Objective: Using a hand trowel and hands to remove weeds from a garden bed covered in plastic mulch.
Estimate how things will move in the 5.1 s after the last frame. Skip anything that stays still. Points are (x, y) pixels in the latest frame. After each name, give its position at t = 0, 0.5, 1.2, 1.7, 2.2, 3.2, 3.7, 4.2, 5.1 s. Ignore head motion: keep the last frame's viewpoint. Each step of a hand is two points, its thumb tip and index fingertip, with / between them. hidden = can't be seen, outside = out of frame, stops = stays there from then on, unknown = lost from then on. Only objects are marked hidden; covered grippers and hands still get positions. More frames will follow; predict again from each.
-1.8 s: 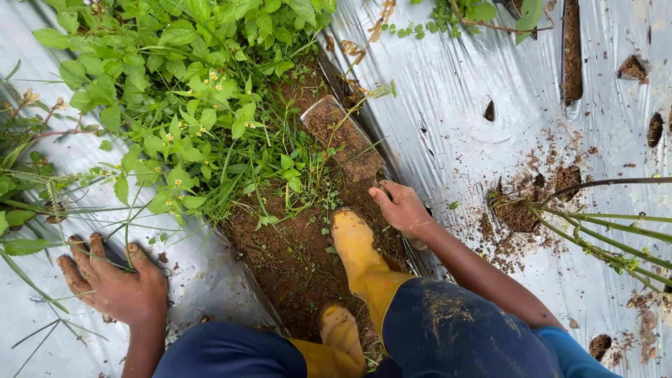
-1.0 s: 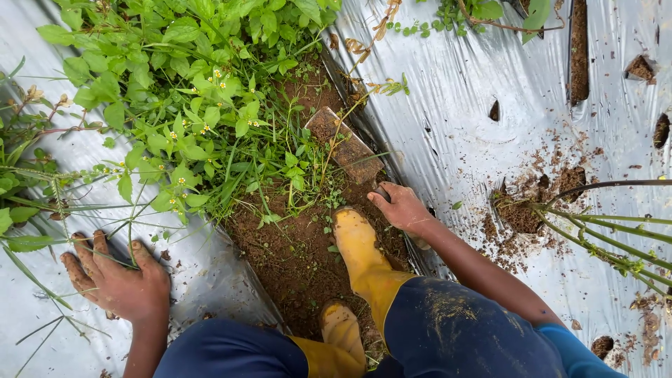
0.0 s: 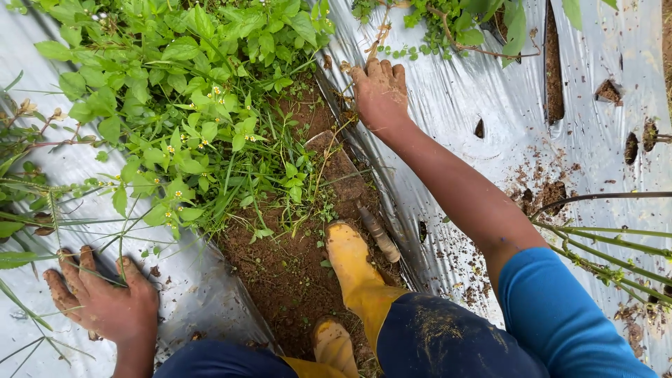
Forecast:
thin yellowish weed stem with green tip: (338, 130) (338, 130) (338, 130) (342, 126) (298, 203) (335, 126) (328, 133) (285, 223) (251, 165)
dried brown weed sprig: (372, 53) (352, 68) (314, 161) (320, 141) (306, 191) (305, 207) stops
right hand: (371, 88)/(353, 69) (338, 134)/(340, 136) (347, 167)/(353, 168) (372, 117)/(370, 104) (304, 252)/(296, 243) (356, 135)/(347, 110) (328, 149)/(321, 132) (298, 255)/(288, 246) (369, 239)/(379, 222)

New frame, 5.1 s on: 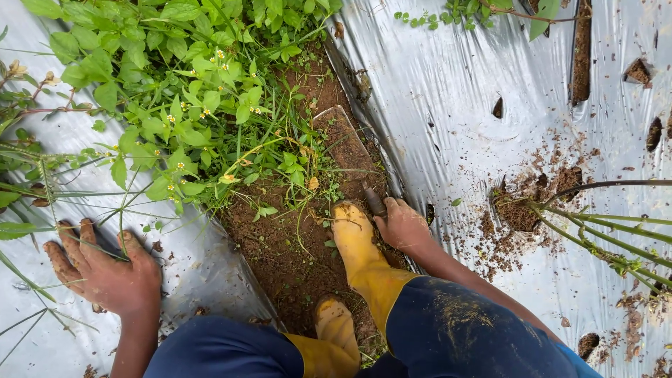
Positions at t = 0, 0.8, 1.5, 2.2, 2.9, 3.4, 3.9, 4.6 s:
wide-bladed hand trowel with wooden handle: (357, 166) (329, 145) (327, 124) (325, 133) (329, 137) (329, 133) (322, 98) (316, 101)
right hand: (376, 218)/(386, 201) (345, 180)/(345, 167) (348, 163)/(360, 168) (345, 172)/(351, 175) (344, 172)/(354, 176) (342, 160)/(351, 161) (335, 136)/(341, 132) (328, 124)/(344, 112)

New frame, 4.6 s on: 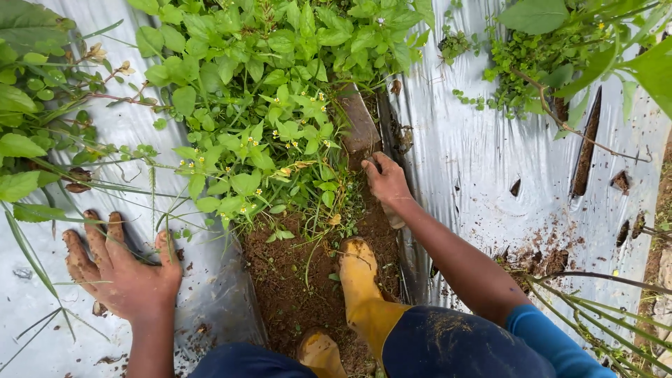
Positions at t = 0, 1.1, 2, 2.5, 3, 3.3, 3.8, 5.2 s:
wide-bladed hand trowel with wooden handle: (363, 139) (354, 152) (350, 142) (351, 153) (351, 151) (346, 156) (348, 154) (343, 148)
left hand: (162, 229)/(113, 215) (166, 230)/(123, 218) (174, 240)/(132, 218) (174, 240)/(135, 220) (166, 243)/(140, 225) (164, 245)/(153, 226) (166, 244)/(153, 224) (197, 272)/(155, 238)
right hand: (363, 161)/(376, 152) (357, 176)/(364, 165) (354, 166)/(361, 154) (357, 177)/(363, 165) (358, 173)/(363, 159) (357, 182)/(362, 167) (358, 180)/(365, 165) (352, 169)/(352, 160)

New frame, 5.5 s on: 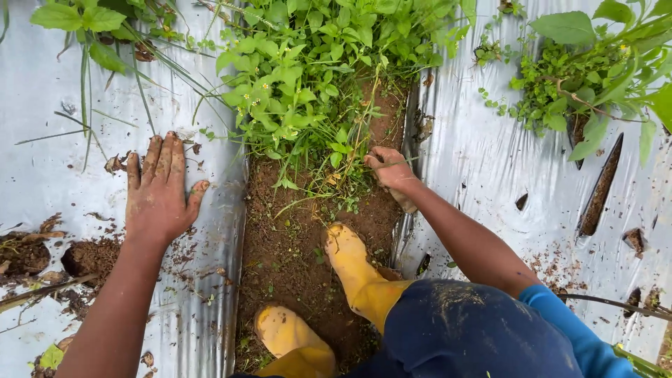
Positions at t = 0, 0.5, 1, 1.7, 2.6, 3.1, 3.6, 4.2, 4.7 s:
wide-bladed hand trowel with wooden handle: (363, 136) (361, 147) (355, 153) (357, 151) (370, 121) (372, 109) (367, 106) (366, 112) (362, 114)
right hand: (366, 157)/(372, 167) (372, 171)/(370, 164) (360, 173)/(366, 164) (364, 169)/(371, 160) (366, 142)/(372, 155) (367, 130)/(379, 143) (363, 128)/(371, 140) (367, 137)/(373, 144) (362, 136)/(366, 144)

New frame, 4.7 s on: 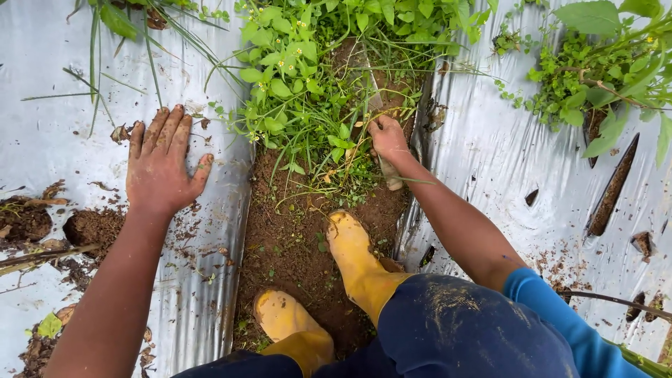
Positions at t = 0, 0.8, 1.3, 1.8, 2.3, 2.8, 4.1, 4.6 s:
wide-bladed hand trowel with wooden handle: (373, 100) (357, 110) (366, 92) (363, 92) (353, 112) (364, 91) (369, 135) (379, 147)
right hand: (371, 123)/(375, 131) (366, 127)/(368, 136) (371, 116)/(368, 118) (370, 117)/(365, 119) (364, 124)/(363, 127) (372, 114)/(370, 112) (377, 162)/(379, 153) (393, 182)/(400, 165)

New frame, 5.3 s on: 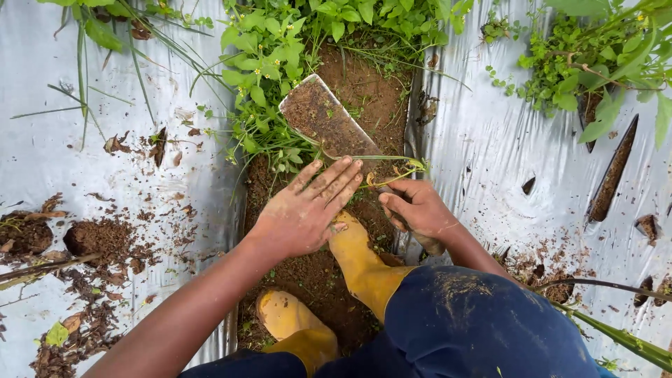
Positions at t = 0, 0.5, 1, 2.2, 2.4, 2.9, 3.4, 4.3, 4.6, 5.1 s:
wide-bladed hand trowel with wooden handle: (352, 142) (351, 173) (357, 182) (388, 141) (388, 142) (386, 144) (386, 144) (383, 147) (379, 141) (365, 111)
left hand: (344, 227)/(360, 180) (319, 213)/(325, 167) (308, 204)/(313, 157) (243, 180)/(252, 163) (232, 172)/(233, 158) (236, 169)/(232, 159) (237, 169)/(232, 158) (236, 169)/(231, 159) (237, 169)/(231, 160) (235, 168)/(228, 153)
right hand: (385, 198)/(378, 188) (386, 212)/(387, 223) (392, 213)/(386, 215) (395, 173)/(393, 173) (395, 174)/(393, 174) (393, 173)/(393, 173) (393, 175)/(391, 177) (391, 176)/(397, 171) (385, 171)/(387, 169) (371, 139)/(366, 144)

